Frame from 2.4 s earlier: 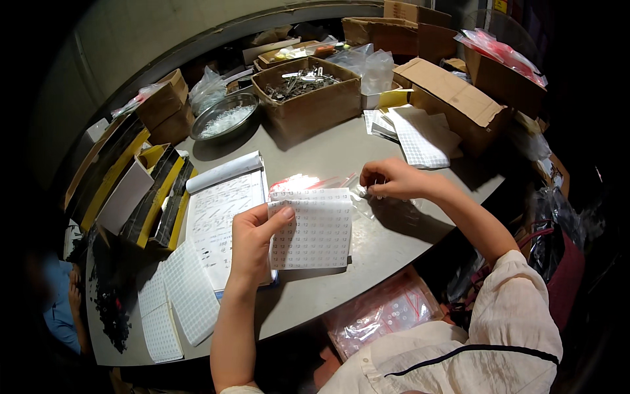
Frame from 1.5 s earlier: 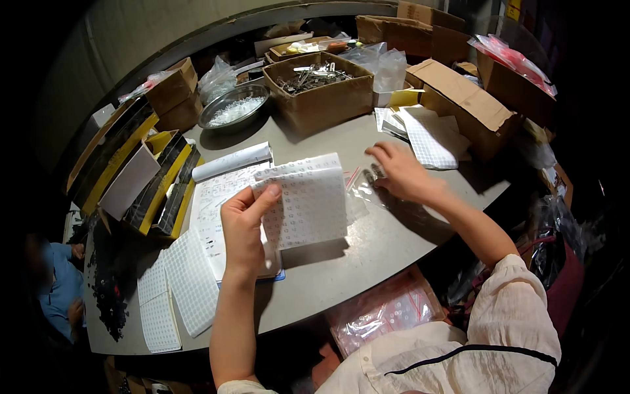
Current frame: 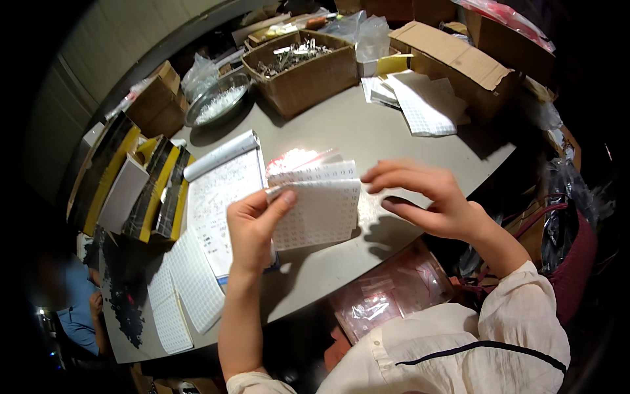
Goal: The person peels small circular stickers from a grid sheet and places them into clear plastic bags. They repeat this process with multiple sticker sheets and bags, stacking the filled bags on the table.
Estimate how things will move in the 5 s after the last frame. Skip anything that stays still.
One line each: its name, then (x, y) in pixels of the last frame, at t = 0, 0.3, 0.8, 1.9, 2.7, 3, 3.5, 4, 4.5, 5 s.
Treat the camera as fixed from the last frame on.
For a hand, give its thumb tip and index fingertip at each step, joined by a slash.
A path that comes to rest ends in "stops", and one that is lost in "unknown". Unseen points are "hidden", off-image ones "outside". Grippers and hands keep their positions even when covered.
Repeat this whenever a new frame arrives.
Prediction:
white sheet of round number stickers: (315, 207) (314, 217) (302, 211) (251, 180) (290, 195) (308, 205) (309, 213) (316, 215) (317, 217) (304, 205)
small clear zip bag with red seal: hidden hidden hidden (331, 177) (354, 170) (369, 171) stops
left hand: (291, 195)/(295, 191) (299, 201)/(299, 192) (278, 185)/(284, 192) (218, 170)/(226, 167) (265, 182)/(272, 178) (286, 191)/(289, 185) (290, 194)/(296, 187) (294, 196)/(301, 190) (299, 195)/(307, 191) (281, 186)/(288, 185)
right hand: (389, 207)/(377, 193) (327, 188)/(320, 175) (334, 192)/(321, 188) (362, 160)/(361, 154) (362, 146)/(359, 136) (325, 160)/(317, 149) (326, 179)/(314, 172) (354, 159)/(349, 148) (331, 171)/(311, 154) (401, 142)/(386, 122)

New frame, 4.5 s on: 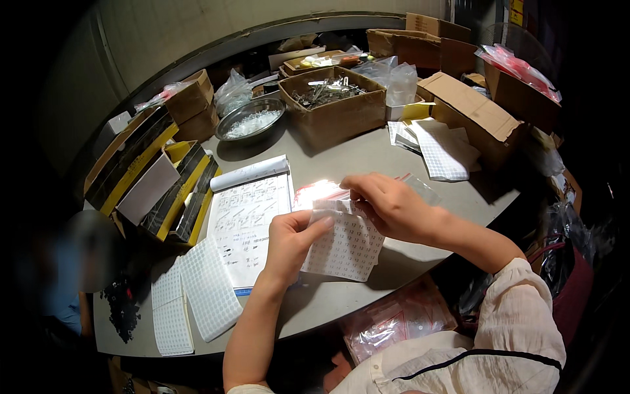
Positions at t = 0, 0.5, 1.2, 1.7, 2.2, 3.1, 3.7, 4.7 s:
white sheet of round number stickers: (344, 242) (332, 231) (329, 228) (327, 224) (329, 227) (347, 251) (313, 222) (295, 208)
small clear zip bag with red seal: (415, 197) (415, 197) (398, 200) (399, 204) (406, 201) (425, 192) stops
left hand: (330, 221)/(336, 219) (314, 210)/(319, 211) (311, 209)/(316, 208) (308, 205)/(314, 205) (313, 208)/(316, 209) (337, 225)/(340, 229) (292, 202)/(296, 204) (264, 190)/(273, 186)
right hand: (360, 203)/(348, 185) (419, 184)/(409, 165) (412, 198)/(414, 196) (408, 202)/(405, 193) (404, 193)/(396, 174) (346, 209)/(345, 201) (392, 202)/(393, 198) (355, 203)/(359, 190)

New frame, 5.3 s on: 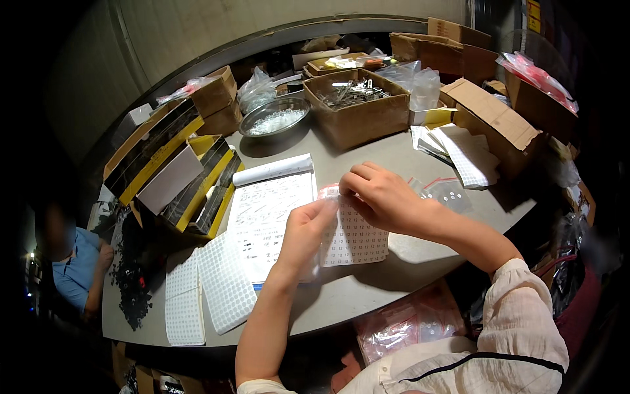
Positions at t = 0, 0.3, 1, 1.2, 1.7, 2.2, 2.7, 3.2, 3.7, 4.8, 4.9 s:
white sheet of round number stickers: (352, 232) (352, 230) (305, 196) (306, 193) (306, 192) (310, 192) (301, 194) (297, 191) (301, 190) (361, 237) (366, 238)
small clear zip bag with red seal: (448, 197) (448, 197) (448, 197) (448, 197) (448, 197) (457, 197) (441, 225) (436, 230) (436, 274) hidden hidden
small clear zip bag with red seal: (412, 193) (412, 193) (412, 193) (412, 193) (418, 197) (447, 197) (452, 199) (435, 201) (434, 264) hidden hidden
small clear zip bag with red seal: hidden hidden (391, 210) (378, 215) (394, 202) (412, 199) (408, 205) (405, 207) (404, 267) hidden hidden
left hand: (333, 204)/(346, 209) (325, 196)/(337, 208) (262, 178)/(278, 179) (259, 177)/(275, 177) (259, 178)/(275, 175) (261, 180)/(276, 179) (250, 183)/(266, 181) (249, 180)/(264, 179) (248, 179)/(264, 175) (338, 211)/(350, 218) (344, 211)/(357, 217)
right hand: (352, 199)/(350, 190) (364, 212)/(360, 206) (393, 202)/(395, 194) (376, 215)/(374, 206) (411, 221)/(400, 208) (427, 230)/(426, 207) (437, 227)/(440, 199) (424, 217)/(417, 181) (435, 306)/(417, 288) (351, 206)/(348, 196) (357, 209)/(354, 199)

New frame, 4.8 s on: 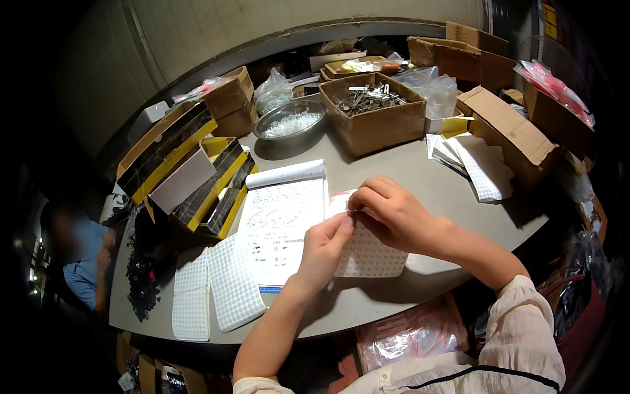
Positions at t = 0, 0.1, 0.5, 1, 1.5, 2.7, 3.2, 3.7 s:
white sheet of round number stickers: (370, 246) (375, 248) (367, 239) (313, 196) (322, 198) (367, 262) (372, 266) (359, 242)
small clear zip bag with red seal: hidden hidden hidden (394, 218) (411, 216) hidden hidden (424, 214)
left hand: (349, 219)/(361, 226) (355, 220)/(367, 226) (329, 211)/(344, 213) (262, 186)/(280, 180) (272, 185)/(291, 178) (358, 227)/(362, 224) (356, 229)/(365, 231) (335, 211)/(345, 209)
right hand: (361, 215)/(359, 205) (367, 218)/(365, 209) (383, 205)/(379, 192) (414, 227)/(413, 221) (425, 218)/(431, 208) (362, 206)/(364, 197) (379, 215)/(378, 207) (442, 216)/(446, 210)

